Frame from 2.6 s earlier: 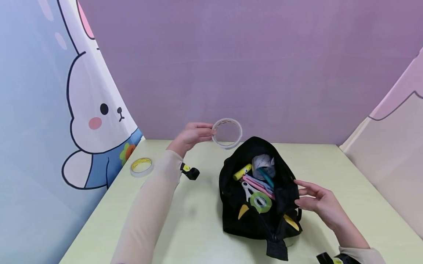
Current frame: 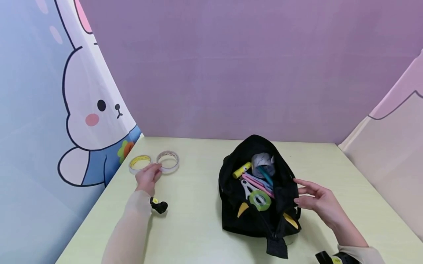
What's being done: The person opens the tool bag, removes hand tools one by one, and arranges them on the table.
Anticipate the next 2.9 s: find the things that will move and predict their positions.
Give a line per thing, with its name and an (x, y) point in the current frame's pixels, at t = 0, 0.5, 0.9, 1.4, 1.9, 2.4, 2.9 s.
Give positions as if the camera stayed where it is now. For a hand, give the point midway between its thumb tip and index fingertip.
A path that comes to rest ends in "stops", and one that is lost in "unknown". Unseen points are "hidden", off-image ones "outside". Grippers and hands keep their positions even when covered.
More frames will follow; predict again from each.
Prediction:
left hand: (157, 165) (157, 167) (156, 168) (154, 162) (170, 139) (198, 118) (237, 107)

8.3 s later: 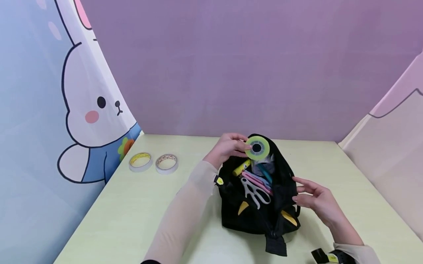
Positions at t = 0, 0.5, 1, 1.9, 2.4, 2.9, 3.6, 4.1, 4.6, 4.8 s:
small green tape roll: (257, 148) (229, 136) (206, 143) (188, 163) (194, 165) stops
left hand: (249, 144) (221, 135) (198, 143) (182, 163) (187, 164) (186, 165) (186, 161) (189, 152) (204, 131) (210, 123)

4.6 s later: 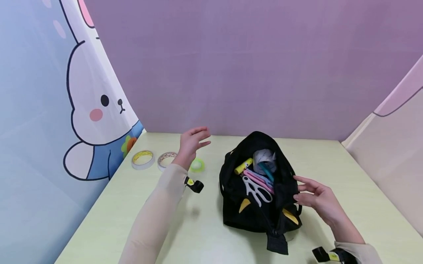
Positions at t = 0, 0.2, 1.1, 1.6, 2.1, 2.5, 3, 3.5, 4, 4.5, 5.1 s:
left hand: (206, 130) (212, 121) (260, 126) (268, 146) (268, 154) (262, 154) (260, 159) (259, 161) (261, 162) (261, 163) unknown

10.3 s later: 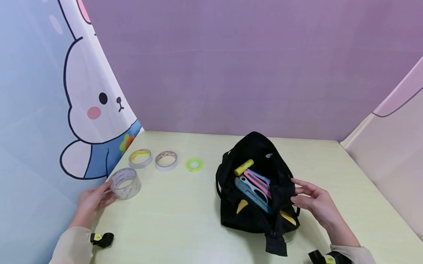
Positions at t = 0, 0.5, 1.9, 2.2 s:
left hand: (110, 183) (103, 175) (211, 108) unknown

